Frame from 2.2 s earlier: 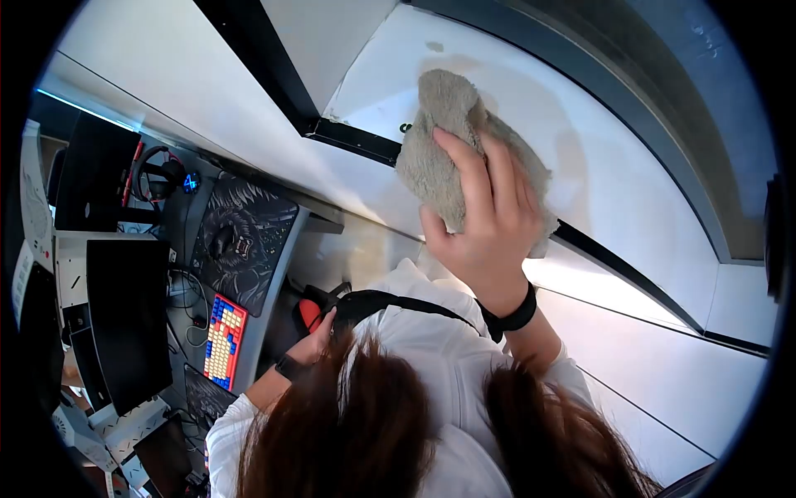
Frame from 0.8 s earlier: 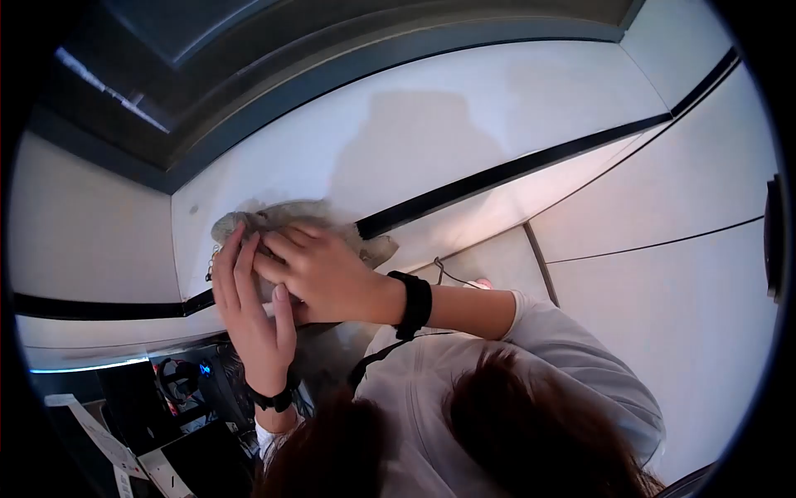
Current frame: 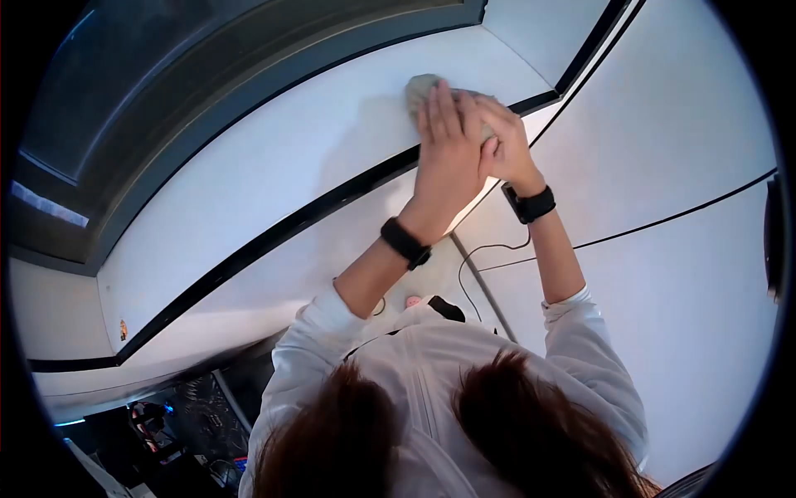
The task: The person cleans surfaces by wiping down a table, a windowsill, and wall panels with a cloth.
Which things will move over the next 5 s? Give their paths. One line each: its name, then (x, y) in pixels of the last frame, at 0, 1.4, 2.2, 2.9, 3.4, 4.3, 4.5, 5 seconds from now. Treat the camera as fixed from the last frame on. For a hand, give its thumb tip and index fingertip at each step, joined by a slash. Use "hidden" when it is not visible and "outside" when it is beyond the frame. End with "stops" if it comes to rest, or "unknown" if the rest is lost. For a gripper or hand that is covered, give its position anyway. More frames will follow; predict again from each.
gray-beige cleaning cloth: (448, 115) (521, 104) (519, 95) (515, 99) (413, 162) (180, 304) (147, 317) (120, 312)
left hand: (489, 140)/(465, 93) (526, 118)/(523, 90) (540, 108)/(518, 75) (539, 129)/(525, 84) (434, 196)/(413, 156) (195, 324)/(161, 309) (172, 338)/(137, 317) (125, 324)/(104, 298)
right hand: (467, 138)/(463, 103) (714, 396)/(730, 382) (617, 255)/(607, 207) (589, 261)/(575, 222) (614, 441)/(613, 434) outside (160, 383)/(111, 364) (139, 326)/(106, 303)

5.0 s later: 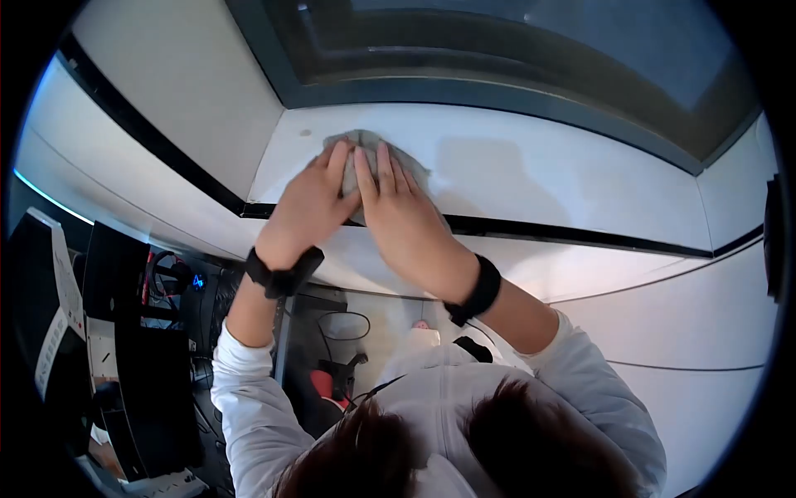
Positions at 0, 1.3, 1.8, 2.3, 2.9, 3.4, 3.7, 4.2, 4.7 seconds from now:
gray-beige cleaning cloth: (368, 172) (599, 182) (686, 204) (692, 188) (691, 235) (675, 232) (624, 220) (409, 205) (321, 183)
left hand: (355, 188)/(350, 140) (591, 186)/(602, 164) (679, 205)/(675, 196) (686, 193)/(683, 179) (681, 239)/(677, 225) (665, 247)/(664, 244) (621, 241)/(621, 216) (412, 238)/(398, 195) (335, 203)/(307, 172)
right hand: (381, 205)/(369, 149) (623, 192)/(609, 168) (692, 222)/(695, 194) (689, 197)/(694, 176) (692, 244)/(695, 226) (682, 252)/(685, 230) (646, 243)/(647, 218) (449, 223)/(443, 194) (359, 170)/(331, 157)

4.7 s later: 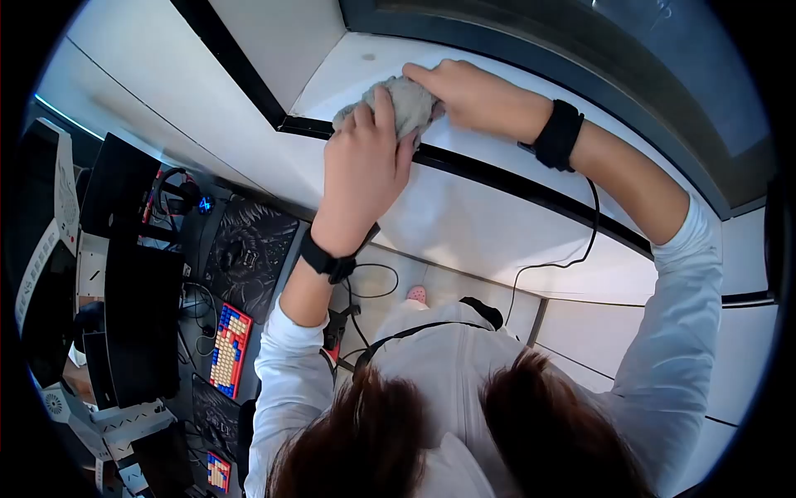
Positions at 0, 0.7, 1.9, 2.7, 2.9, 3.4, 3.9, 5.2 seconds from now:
gray-beige cleaning cloth: (393, 108) (412, 94) (464, 153) (658, 254) (680, 270) (710, 294) (706, 303) (753, 352)
left hand: (407, 134)/(382, 90) (426, 124)/(400, 83) (449, 195)/(456, 135) (633, 259)/(658, 245) (663, 273)/(683, 263) (700, 295)/(714, 294) (700, 304)/(711, 309) (743, 336)/(757, 333)
right hand: (438, 104)/(408, 83) (466, 83)/(423, 58) (499, 174)/(483, 139) (659, 277)/(669, 252) (681, 293)/(691, 269) (708, 311)/(720, 298) (692, 320)/(708, 309) unknown

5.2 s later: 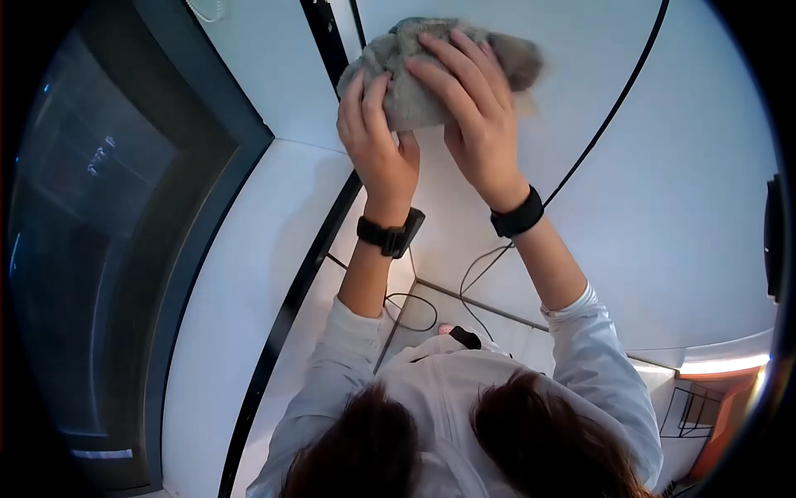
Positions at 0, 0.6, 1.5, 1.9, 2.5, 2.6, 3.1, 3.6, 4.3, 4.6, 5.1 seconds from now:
gray-beige cleaning cloth: (429, 75) (418, 162) (416, 97) (423, 178) (501, 45) (466, 34) (414, 135) (431, 128) (409, 137) (411, 183) (481, 217)
left hand: (398, 114)/(383, 76) (425, 193)/(398, 175) (428, 129)/(379, 111) (424, 206)/(397, 184) (468, 87)/(462, 34) (447, 82)/(415, 35) (427, 172)/(388, 152) (428, 170)/(397, 130) (418, 169)/(384, 151) (422, 206)/(404, 186) (472, 235)/(462, 211)
right hand: (451, 93)/(419, 62) (416, 179)/(405, 167) (402, 118)/(396, 94) (426, 192)/(413, 178) (503, 70)/(504, 18) (470, 62)/(463, 8) (395, 163)/(390, 127) (439, 152)/(422, 123) (397, 157)/(388, 130) (400, 188)/(396, 171) (487, 230)/(478, 211)

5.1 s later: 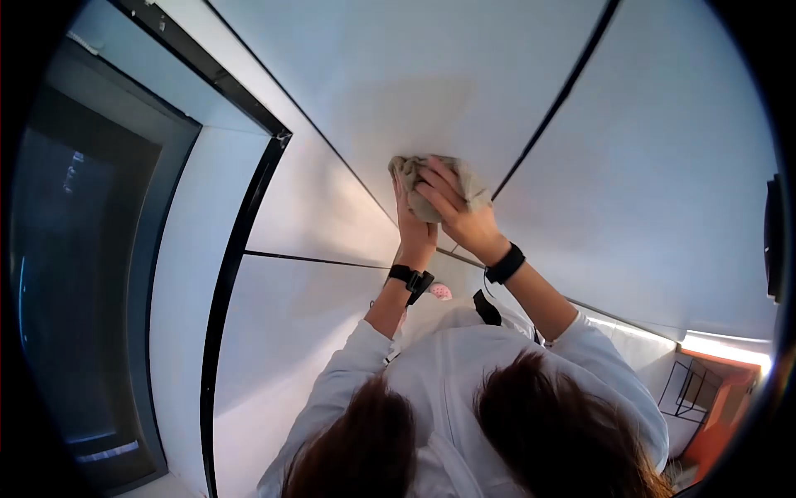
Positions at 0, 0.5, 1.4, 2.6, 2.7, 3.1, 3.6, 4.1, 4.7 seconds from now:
gray-beige cleaning cloth: (435, 187) (585, 151) (534, 181) (668, 266) (669, 271) (681, 259) (564, 192) (611, 241) (728, 273)
left hand: (430, 206)/(415, 178) (536, 153)/(554, 143) (504, 190)/(505, 180) (661, 278)/(681, 279) (660, 283)/(678, 283) (670, 267)/(688, 263) (532, 206)/(521, 180) (591, 251)/(597, 236) (704, 279)/(725, 270)
right hand: (440, 205)/(422, 184) (585, 179)/(609, 154) (543, 198)/(542, 172) (648, 270)/(677, 271) (641, 275)/(679, 283) (637, 287)/(691, 275) (559, 254)/(593, 216) (585, 260)/(631, 242) (713, 283)/(745, 275)

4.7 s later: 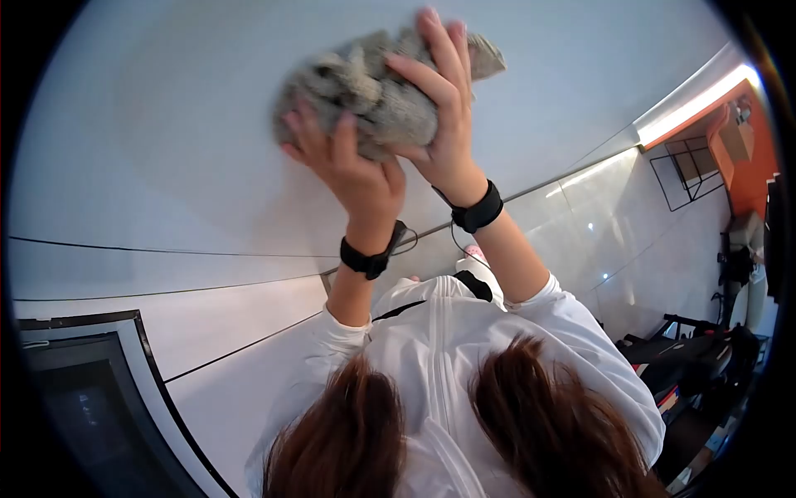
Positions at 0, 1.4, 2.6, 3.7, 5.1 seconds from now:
gray-beige cleaning cloth: (379, 93) (537, 117) (595, 96) (458, 128) (519, 125)
left hand: (380, 136)/(350, 106) (520, 143)/(517, 116) (583, 108)/(603, 94) (460, 154)/(416, 137) (495, 150)/(506, 132)
right hand: (368, 134)/(386, 59) (523, 131)/(563, 101) (602, 107)/(618, 96) (456, 168)/(456, 120) (511, 144)/(549, 104)

